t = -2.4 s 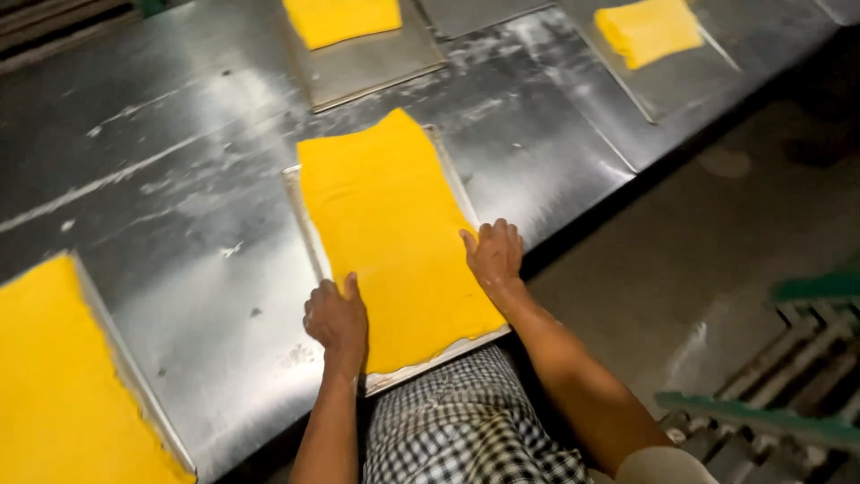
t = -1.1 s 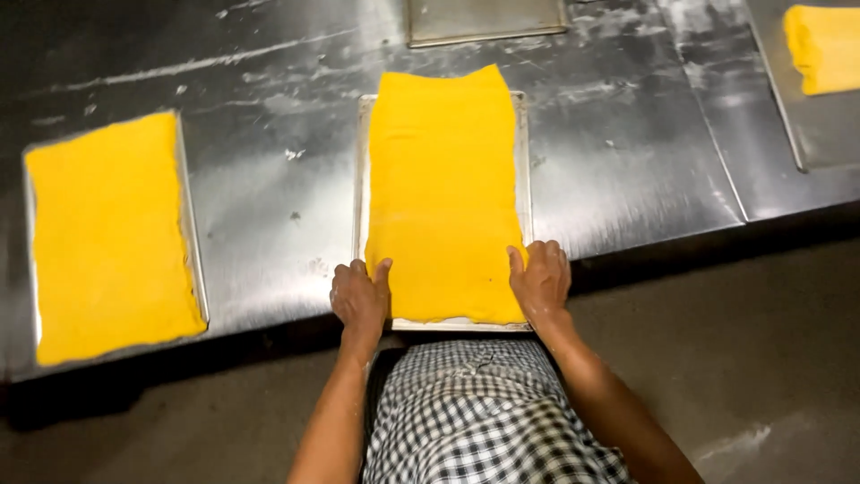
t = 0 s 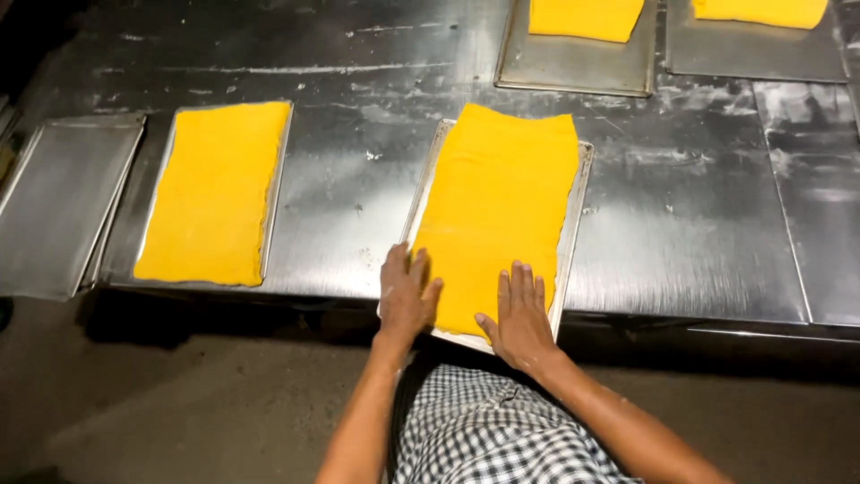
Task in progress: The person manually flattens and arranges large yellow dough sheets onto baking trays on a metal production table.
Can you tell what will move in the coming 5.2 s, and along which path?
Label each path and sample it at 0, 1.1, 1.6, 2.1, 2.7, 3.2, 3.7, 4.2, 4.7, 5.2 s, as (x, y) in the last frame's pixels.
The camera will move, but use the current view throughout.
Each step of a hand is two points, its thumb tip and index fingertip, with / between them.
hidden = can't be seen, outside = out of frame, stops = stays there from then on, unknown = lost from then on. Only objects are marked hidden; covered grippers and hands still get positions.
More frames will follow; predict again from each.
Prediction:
large flat yellow dough sheet: (494, 219) (477, 232) (476, 238) (471, 229) (469, 236) (471, 232) (480, 235) (488, 243) (486, 226) (474, 219)
left hand: (433, 282)/(418, 254) (459, 115)/(448, 108) (451, 121)/(432, 122) (444, 119)/(429, 119) (444, 136)/(423, 137) (441, 146)/(426, 142) (441, 154)/(429, 148) (464, 129)/(450, 125) (445, 127)/(437, 113) (466, 166)/(463, 128)
right hand: (480, 317)/(507, 273) (564, 135)/(581, 136) (565, 145)/(582, 153) (564, 147)/(586, 149) (551, 165)/(572, 174) (507, 163)/(533, 145) (434, 184)/(443, 152) (459, 155)/(471, 129) (439, 159)/(448, 133) (490, 174)/(520, 146)

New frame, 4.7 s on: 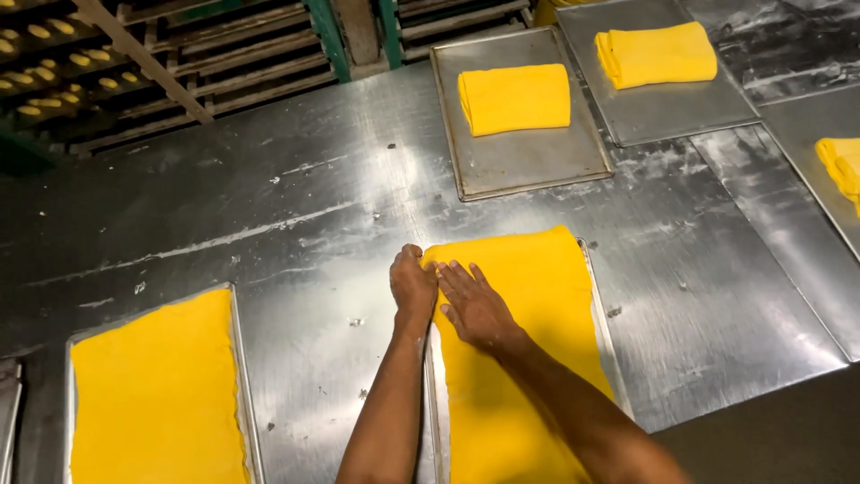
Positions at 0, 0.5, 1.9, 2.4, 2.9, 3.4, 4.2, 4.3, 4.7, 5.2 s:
left hand: (431, 264)/(418, 253) (475, 307)/(457, 269) (465, 326)/(446, 339) (458, 343)/(439, 351) (444, 353)/(427, 364) (452, 358)/(430, 362) (459, 335)/(441, 340) (465, 329)/(438, 331) (452, 332)/(440, 335) (440, 360)/(439, 356)
right hand: (444, 309)/(441, 276) (500, 306)/(520, 268) (572, 307)/(595, 315) (562, 326)/(582, 335) (567, 338)/(590, 351) (554, 354)/(578, 333) (488, 365)/(499, 323) (496, 366)/(508, 326) (474, 383)/(466, 339) (449, 354)/(458, 315)

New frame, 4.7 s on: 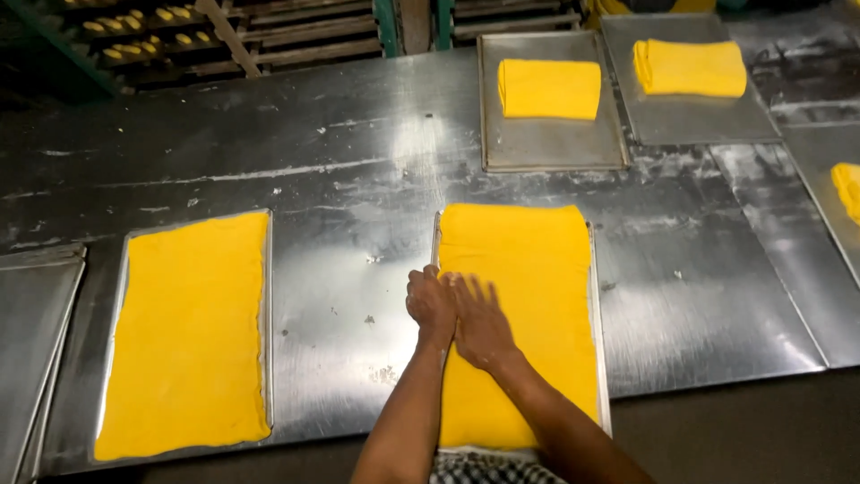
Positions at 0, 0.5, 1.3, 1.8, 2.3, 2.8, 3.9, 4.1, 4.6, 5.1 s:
large flat yellow dough sheet: (516, 320) (511, 310) (485, 301) (490, 299) (499, 311) (506, 302) (493, 312) (498, 314) (493, 310) (468, 293)
metal baking tray: (519, 327) (519, 327) (519, 327) (519, 327) (519, 327) (519, 327) (519, 327) (498, 321) (495, 318) (465, 302)
left hand: (446, 274)/(435, 275) (431, 297)/(430, 295) (412, 318)/(405, 303) (423, 337)/(408, 330) (422, 348)/(409, 342) (406, 341)/(405, 336) (482, 378)/(470, 346) (530, 357)/(512, 319) (441, 434)/(425, 457) (365, 381)/(367, 370)
right hand: (458, 321)/(458, 280) (440, 291)/(454, 258) (429, 317)/(446, 286) (451, 322)/(465, 289) (445, 365)/(466, 324) (430, 368)/(433, 327) (524, 347)/(550, 321) (583, 319)/(589, 304) (578, 239)/(592, 213) (595, 263)/(625, 241)

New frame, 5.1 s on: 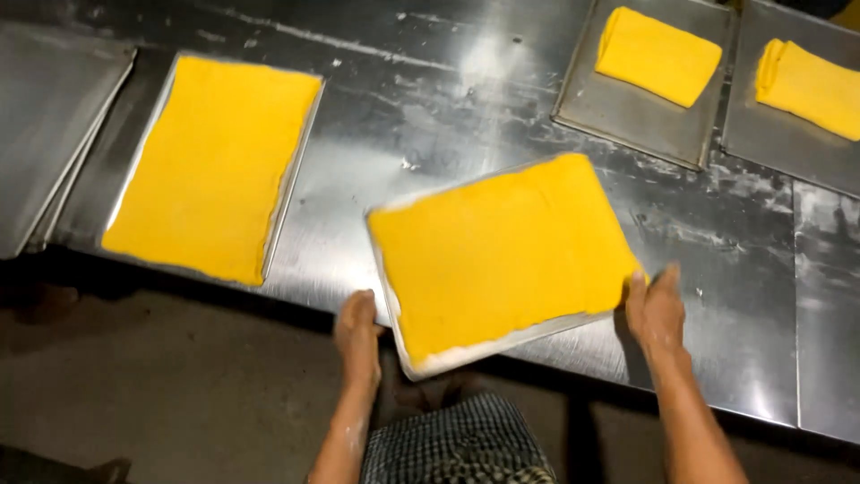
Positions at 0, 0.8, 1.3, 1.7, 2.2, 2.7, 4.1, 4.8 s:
large flat yellow dough sheet: (497, 258) (524, 245) (534, 235) (530, 226) (519, 223) (509, 223) stops
metal baking tray: (492, 265) (527, 227) stops
left hand: (367, 302)/(371, 293) (439, 244)/(427, 256) (448, 240)/(422, 241) (462, 246)/(426, 245) (443, 249)/(419, 250) (482, 263)/(449, 269) (469, 291)/(439, 288) (460, 297)/(456, 293)
right hand: (636, 277)/(675, 267) (485, 241)/(488, 201) (481, 265)/(467, 225) (491, 256)/(485, 212) (487, 281)/(473, 241) (538, 213)/(536, 175) (519, 263)/(516, 220) (467, 284)/(450, 250)

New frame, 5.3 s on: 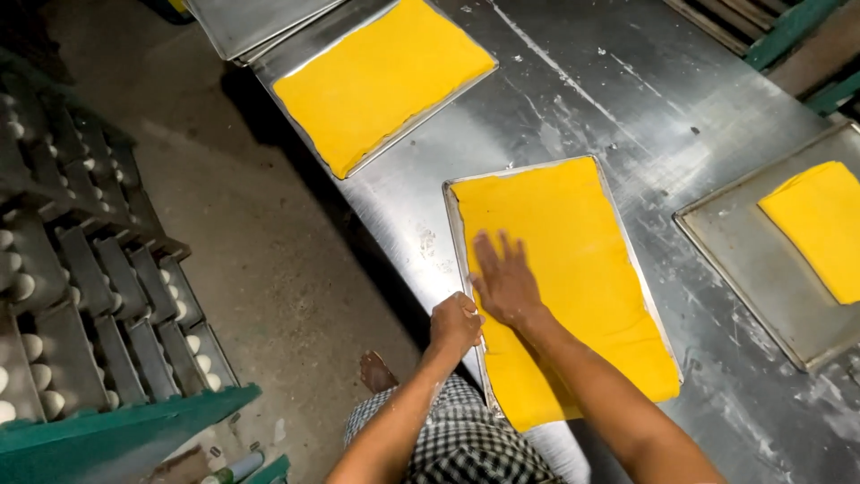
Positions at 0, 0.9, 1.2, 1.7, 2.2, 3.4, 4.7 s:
large flat yellow dough sheet: (559, 285) (556, 305) (556, 294) (544, 285) (546, 302) (524, 302) (470, 207)
metal baking tray: (558, 284) (551, 298) (544, 274) (530, 253) (537, 280) (527, 303) (469, 209)
left hand: (480, 317)/(473, 312) (443, 243)/(436, 235) (457, 206)/(455, 189) (442, 199)/(449, 201) (434, 220)/(440, 222) (433, 306)/(434, 328) (447, 157)/(428, 158)
right hand: (473, 277)/(479, 240) (459, 240)/(466, 206) (475, 225)/(496, 199) (453, 209)/(490, 196) (470, 225)/(501, 210) (677, 374)/(705, 377) (552, 307)/(552, 301)

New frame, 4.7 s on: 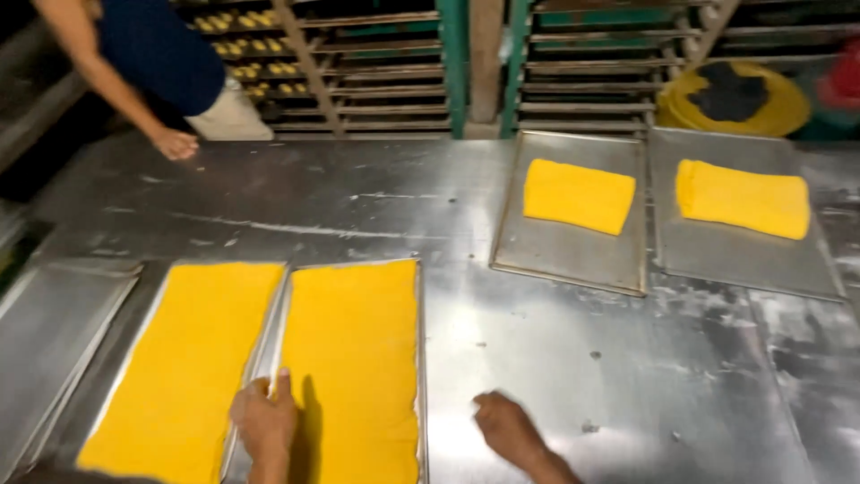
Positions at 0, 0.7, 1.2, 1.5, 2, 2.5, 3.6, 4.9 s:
large flat yellow dough sheet: (352, 376) (343, 346) stops
metal baking tray: (352, 379) (343, 345) stops
folded yellow dough sheet: (579, 196) (562, 211) (555, 343) (571, 386) (579, 380) (585, 389) (591, 387) (578, 372)
metal baking tray with stained rim: (574, 210) (562, 225) (552, 361) (567, 399) (577, 395) stops
left hand: (291, 370)/(276, 381) (487, 266)/(487, 266) (496, 397)/(472, 388) (509, 409)/(481, 403) (556, 390)/(512, 367) (555, 372)/(532, 342) (564, 381)/(569, 367) (530, 360)/(502, 367)
right hand: (480, 411)/(477, 403) (642, 292)/(646, 296) (674, 453)/(692, 456) (698, 476)/(708, 471) (638, 392)/(651, 381) (635, 379)/(655, 366) (650, 382)/(657, 372) (642, 370)/(670, 377)

